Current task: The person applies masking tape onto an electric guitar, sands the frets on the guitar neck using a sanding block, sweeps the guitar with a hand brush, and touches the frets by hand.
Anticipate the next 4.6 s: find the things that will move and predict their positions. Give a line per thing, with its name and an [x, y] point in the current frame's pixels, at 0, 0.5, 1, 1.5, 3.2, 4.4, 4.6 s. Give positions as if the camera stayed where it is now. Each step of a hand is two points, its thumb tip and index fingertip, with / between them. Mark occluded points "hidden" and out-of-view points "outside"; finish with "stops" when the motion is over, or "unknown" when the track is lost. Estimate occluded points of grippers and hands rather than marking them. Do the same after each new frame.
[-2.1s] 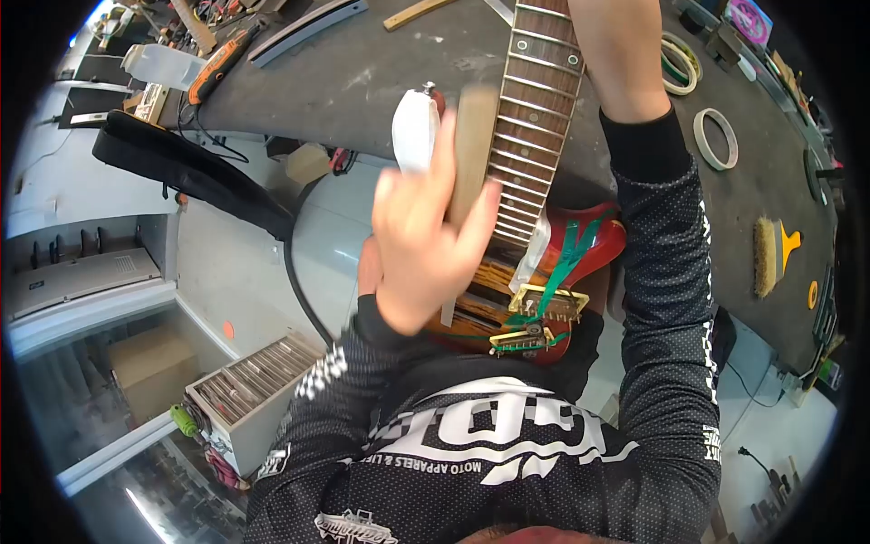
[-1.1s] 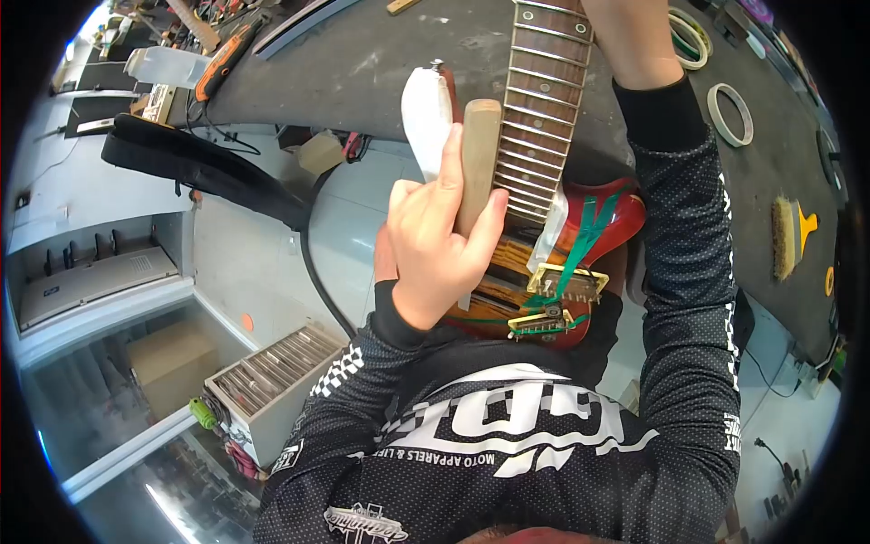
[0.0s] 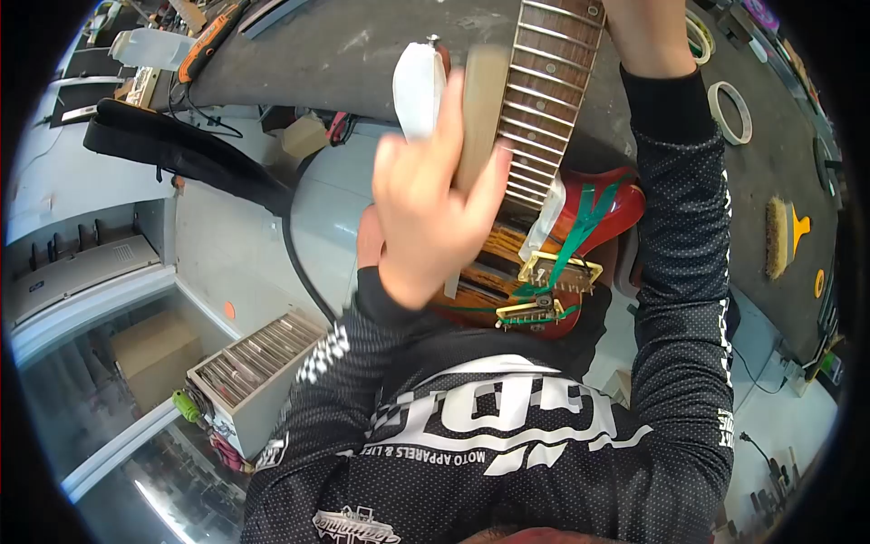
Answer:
wooden sanding block: [480, 116] [478, 132] [476, 140] hidden hidden [321, 17] [323, 25]
yellow-handled brush: [786, 234] [786, 234] [786, 234] [786, 234] [767, 55] [416, 86] [614, 141]
left hand: [507, 128]/[472, 49] [500, 144]/[469, 69] [504, 152]/[466, 73] unknown

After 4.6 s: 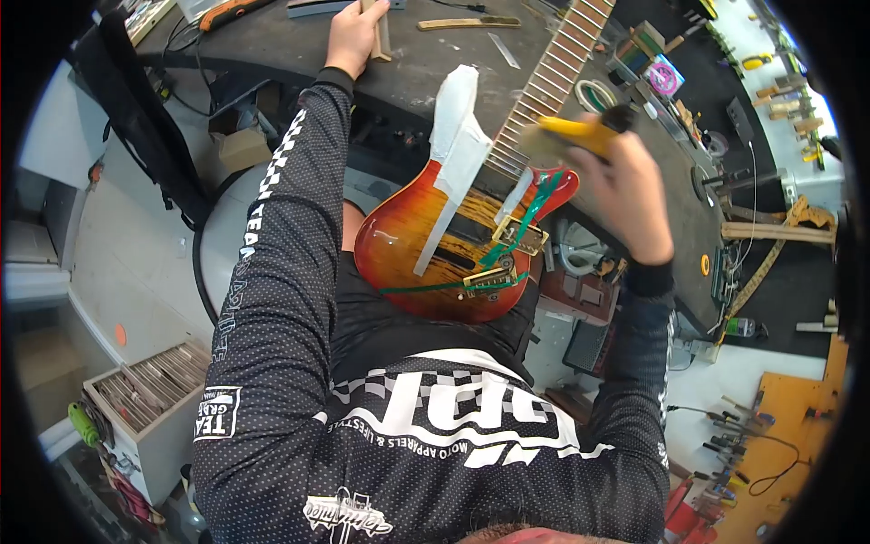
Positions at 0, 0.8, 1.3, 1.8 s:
yellow-handled brush: [571, 137] [609, 67] [634, 92] [555, 170]
right hand: [578, 148]/[593, 126] [586, 85]/[605, 83] [602, 103]/[616, 92] [566, 189]/[550, 159]

